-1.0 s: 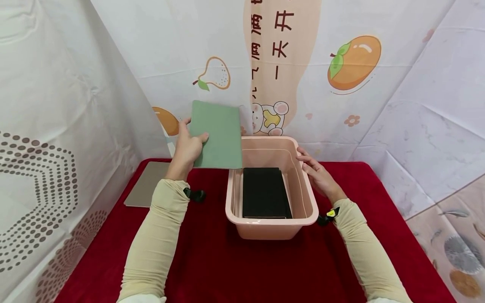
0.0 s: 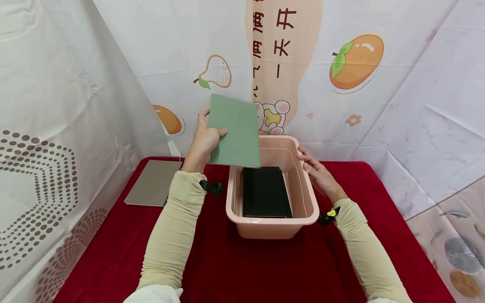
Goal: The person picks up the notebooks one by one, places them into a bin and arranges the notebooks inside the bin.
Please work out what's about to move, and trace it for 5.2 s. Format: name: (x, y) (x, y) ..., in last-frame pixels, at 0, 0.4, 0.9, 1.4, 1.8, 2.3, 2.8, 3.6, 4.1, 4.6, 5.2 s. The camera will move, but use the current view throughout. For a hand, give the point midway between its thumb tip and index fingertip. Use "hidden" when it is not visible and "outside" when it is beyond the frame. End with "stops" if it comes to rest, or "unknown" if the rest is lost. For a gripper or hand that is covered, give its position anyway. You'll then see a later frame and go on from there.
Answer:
green notebook: (235, 131) (244, 134) (254, 139) (261, 142) (266, 147) (270, 154) (271, 158) (271, 166) (272, 170) (270, 175) (271, 180)
left hand: (215, 117) (225, 118) (237, 120) (242, 124) (248, 130) (250, 136) (252, 140) (251, 145) (254, 148) (256, 151) (258, 157)

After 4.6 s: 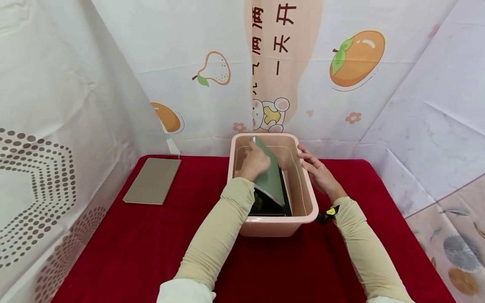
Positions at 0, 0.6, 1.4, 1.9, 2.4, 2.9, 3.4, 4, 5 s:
green notebook: (269, 173) (270, 178) (272, 181) (271, 181) (269, 183) (265, 187) stops
left hand: (256, 149) (257, 155) (258, 159) (257, 162) (255, 163) (261, 160) (272, 153) (275, 147) (276, 130)

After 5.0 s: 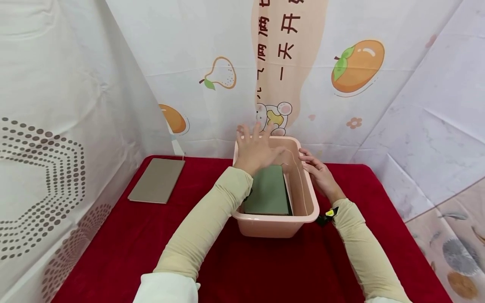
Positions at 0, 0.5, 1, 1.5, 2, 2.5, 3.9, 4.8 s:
left hand: (279, 133) (270, 125) (262, 124) (250, 126) (233, 130) unknown

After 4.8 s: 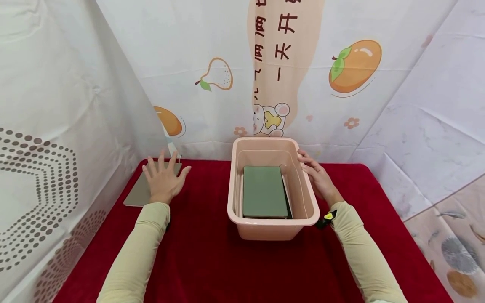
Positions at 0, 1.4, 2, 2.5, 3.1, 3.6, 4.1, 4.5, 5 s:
left hand: (178, 159) (157, 178) (148, 181) (140, 187) (137, 191) (138, 190) (137, 191) (136, 188) (138, 182)

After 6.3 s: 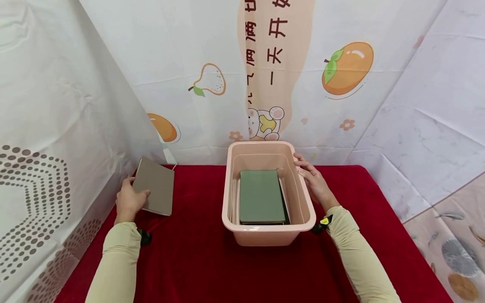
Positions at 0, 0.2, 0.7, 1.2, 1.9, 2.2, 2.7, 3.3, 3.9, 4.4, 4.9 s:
gray-brown notebook: (152, 186) (152, 187) (151, 185) (152, 180) (156, 171) (158, 168) (162, 161) (169, 157) (179, 154) (182, 152) (191, 148)
left hand: (135, 185) (134, 186) (132, 186) (132, 180) (136, 171) (138, 167) (140, 161) (146, 158) (159, 157) (161, 155) (170, 152)

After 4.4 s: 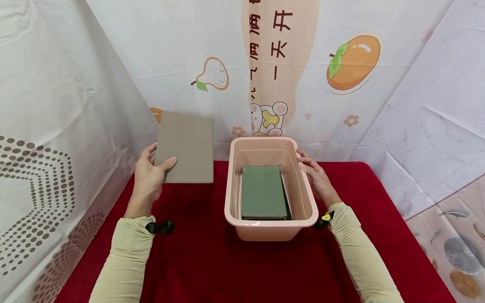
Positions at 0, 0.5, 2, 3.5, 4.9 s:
gray-brown notebook: (185, 147) (194, 144) (225, 145) (252, 146) (267, 164)
left hand: (164, 150) (172, 148) (206, 141) (233, 135) (251, 149)

